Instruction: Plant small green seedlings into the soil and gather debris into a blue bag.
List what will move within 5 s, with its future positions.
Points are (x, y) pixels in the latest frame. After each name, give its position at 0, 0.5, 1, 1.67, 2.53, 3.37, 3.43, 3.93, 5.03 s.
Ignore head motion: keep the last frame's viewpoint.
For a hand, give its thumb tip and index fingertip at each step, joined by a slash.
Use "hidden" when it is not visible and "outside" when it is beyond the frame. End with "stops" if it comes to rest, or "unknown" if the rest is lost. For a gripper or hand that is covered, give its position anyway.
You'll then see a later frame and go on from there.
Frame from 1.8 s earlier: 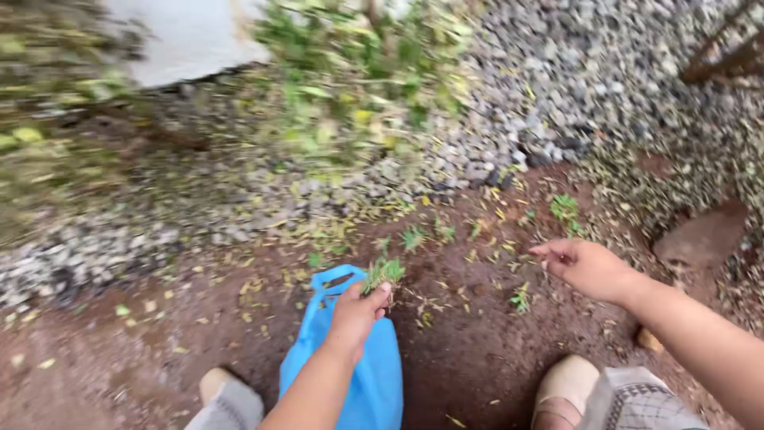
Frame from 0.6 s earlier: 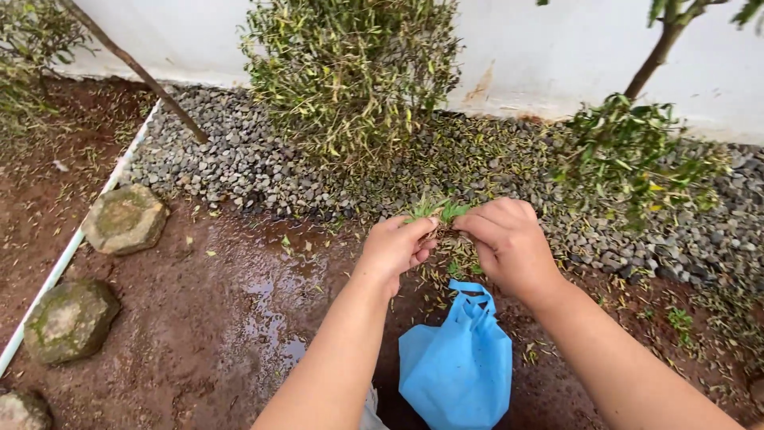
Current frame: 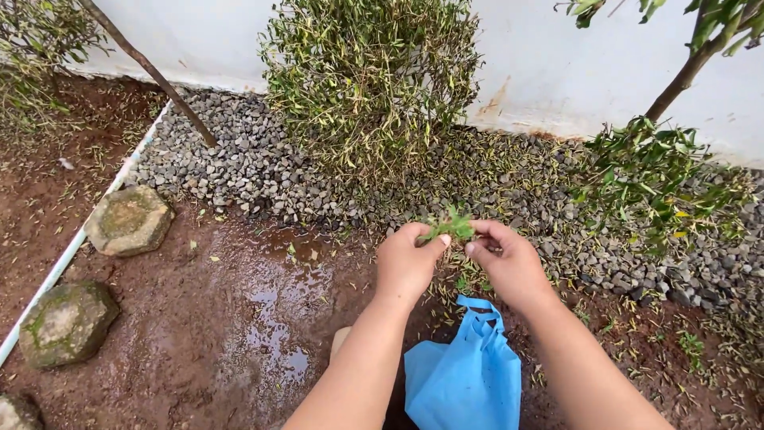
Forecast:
blue fabric bag: (466, 380) (466, 380) (466, 380) (466, 371) (527, 375) stops
small green seedling: (451, 227) (467, 235) (460, 260) (449, 268) (498, 275) (479, 286) (479, 287) (489, 299) (484, 287)
left hand: (446, 239)/(434, 237) (444, 238)/(439, 235) (453, 278)/(445, 252) (449, 273)/(443, 271) (494, 281)/(487, 276) (474, 291)/(465, 285) (475, 290)/(467, 285) (485, 305)/(480, 274) (477, 285)/(474, 289)
right hand: (468, 247)/(465, 228) (473, 247)/(469, 241) (464, 270)/(462, 262) (462, 368)/(465, 338) (488, 421)/(481, 403) (521, 319)/(517, 294) (517, 320)/(515, 296) (514, 315)/(510, 296) (501, 319)/(499, 301)

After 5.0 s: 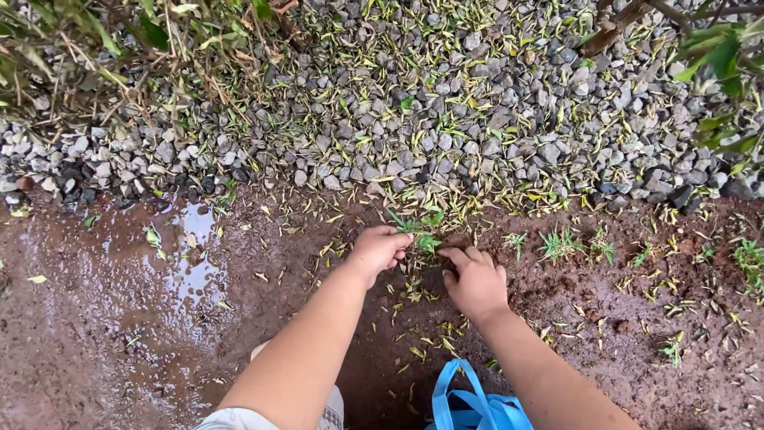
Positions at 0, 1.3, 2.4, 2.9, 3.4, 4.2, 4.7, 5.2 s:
small green seedling: (420, 236) (425, 239) (424, 242) (424, 237) (421, 243) (459, 268) (433, 256) (440, 269)
left hand: (410, 238)/(408, 242) (412, 240)/(413, 243) (408, 237)/(406, 238) (411, 235)/(408, 236) (407, 238)/(400, 235) (449, 275)/(444, 267) (427, 270)/(418, 258) (436, 282)/(425, 269)
right hand: (448, 278)/(442, 252) (462, 270)/(449, 237) (472, 272)/(459, 243) (468, 281)/(452, 250) (478, 268)/(460, 238) (459, 289)/(459, 276) (473, 332)/(466, 294) (469, 339)/(461, 302)

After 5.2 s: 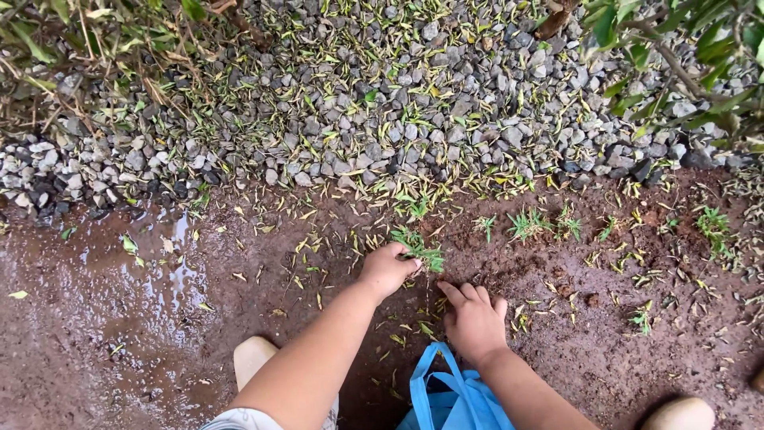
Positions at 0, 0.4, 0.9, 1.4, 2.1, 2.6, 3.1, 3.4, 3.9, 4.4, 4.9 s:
small green seedling: (423, 252) (424, 256) (428, 262) (433, 259) (439, 275) (436, 278) (436, 277) (435, 269) stops
left hand: (419, 264)/(408, 254) (417, 265)/(409, 257) (419, 275)/(412, 257) (423, 270)/(418, 261) (433, 288)/(424, 281) (430, 291)/(417, 279) (430, 292)/(419, 283) (431, 286)/(417, 279) (430, 284)/(414, 277) (432, 284)/(415, 278) (427, 279)/(422, 275)
right hand: (453, 317)/(443, 282) (453, 317)/(439, 284) (448, 316)/(440, 287) (453, 307)/(456, 296) (449, 296)/(457, 288) (445, 301)/(450, 296) (448, 289)/(460, 273) (463, 293)/(457, 282) (460, 319)/(446, 286) (458, 319)/(447, 284) (455, 328)/(439, 291)

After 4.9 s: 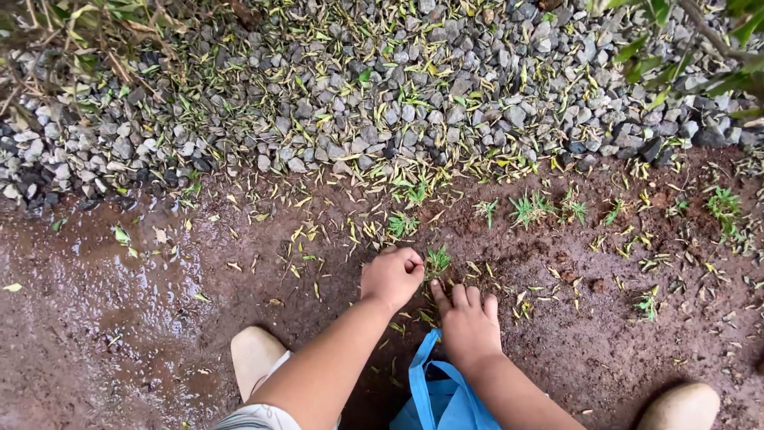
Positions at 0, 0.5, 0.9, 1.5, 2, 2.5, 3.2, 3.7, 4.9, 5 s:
blue fabric bag: (439, 397) (439, 397) (439, 397) (439, 397) outside outside outside outside outside outside
bunch of green seedlings with roots: hidden hidden hidden hidden hidden hidden hidden hidden (495, 291) (522, 277)
left hand: (424, 270)/(418, 266) (424, 271)/(421, 266) (423, 271)/(419, 266) (423, 252)/(413, 252) (435, 248)/(427, 244) outside/(472, 398) outside (532, 382)/(520, 389) (387, 311)/(401, 306) (342, 303)/(361, 298)
right hand: (453, 320)/(436, 283) (452, 314)/(438, 277) (456, 306)/(446, 268) (463, 302)/(456, 264) (474, 398)/(463, 389) outside/(534, 387) outside outside/(538, 398) (565, 405)/(555, 386) (597, 387)/(587, 400)

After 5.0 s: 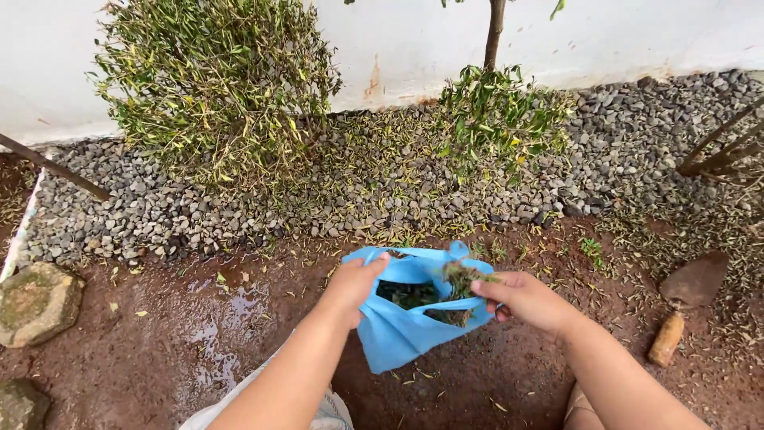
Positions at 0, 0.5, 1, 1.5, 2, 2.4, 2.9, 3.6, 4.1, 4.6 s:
blue fabric bag: (412, 308) (378, 294) (316, 279) (307, 253) (307, 253) (307, 253) (307, 253) (311, 218) (402, 170) (402, 171)
bunch of green seedlings with roots: (466, 282) (463, 240) (507, 269) (495, 312) (522, 316) (474, 340) stops
green seedling with long pale root: hidden hidden hidden (476, 268) (460, 248) (468, 266) (476, 263) (484, 298) (480, 291) (484, 286)
left hand: (386, 254)/(390, 264) (337, 253)/(329, 250) (275, 249)/(255, 252) (467, 272)/(466, 256) (444, 258)/(446, 263) (455, 275)/(451, 271) (361, 242)/(328, 211) (269, 186)/(267, 185) (404, 172)/(391, 165) (427, 220)/(417, 205)
right hand: (474, 290)/(476, 304) (496, 230)/(471, 221) (525, 232)/(497, 242) (490, 274)/(465, 284) (520, 295)/(495, 292) (483, 288)/(478, 273) (489, 260)/(483, 259) (492, 301)/(484, 295) (489, 293)/(481, 285) (469, 246)/(472, 235)

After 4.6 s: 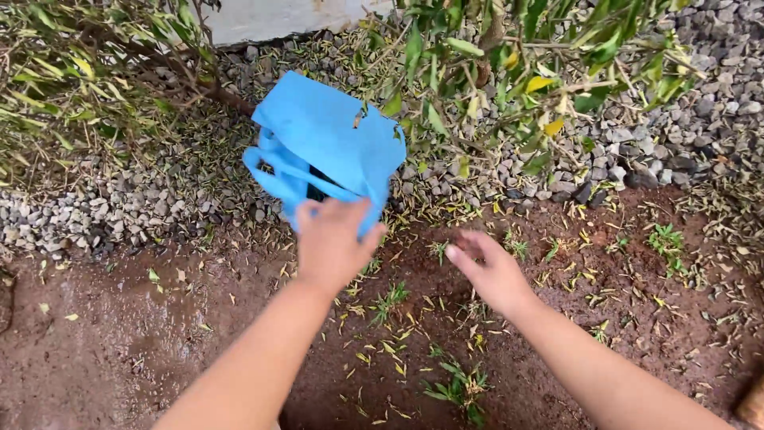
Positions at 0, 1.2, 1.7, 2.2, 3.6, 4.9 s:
blue fabric bag: (328, 149) (336, 133) (323, 131) (301, 136) stops
left hand: (377, 227)/(362, 202) (309, 151)/(266, 114) (272, 157)/(218, 114) (427, 337)/(415, 320) outside outside
right hand: (453, 258)/(463, 236) (381, 136)/(361, 83) (399, 142)/(388, 97) (518, 414)/(498, 386) outside outside

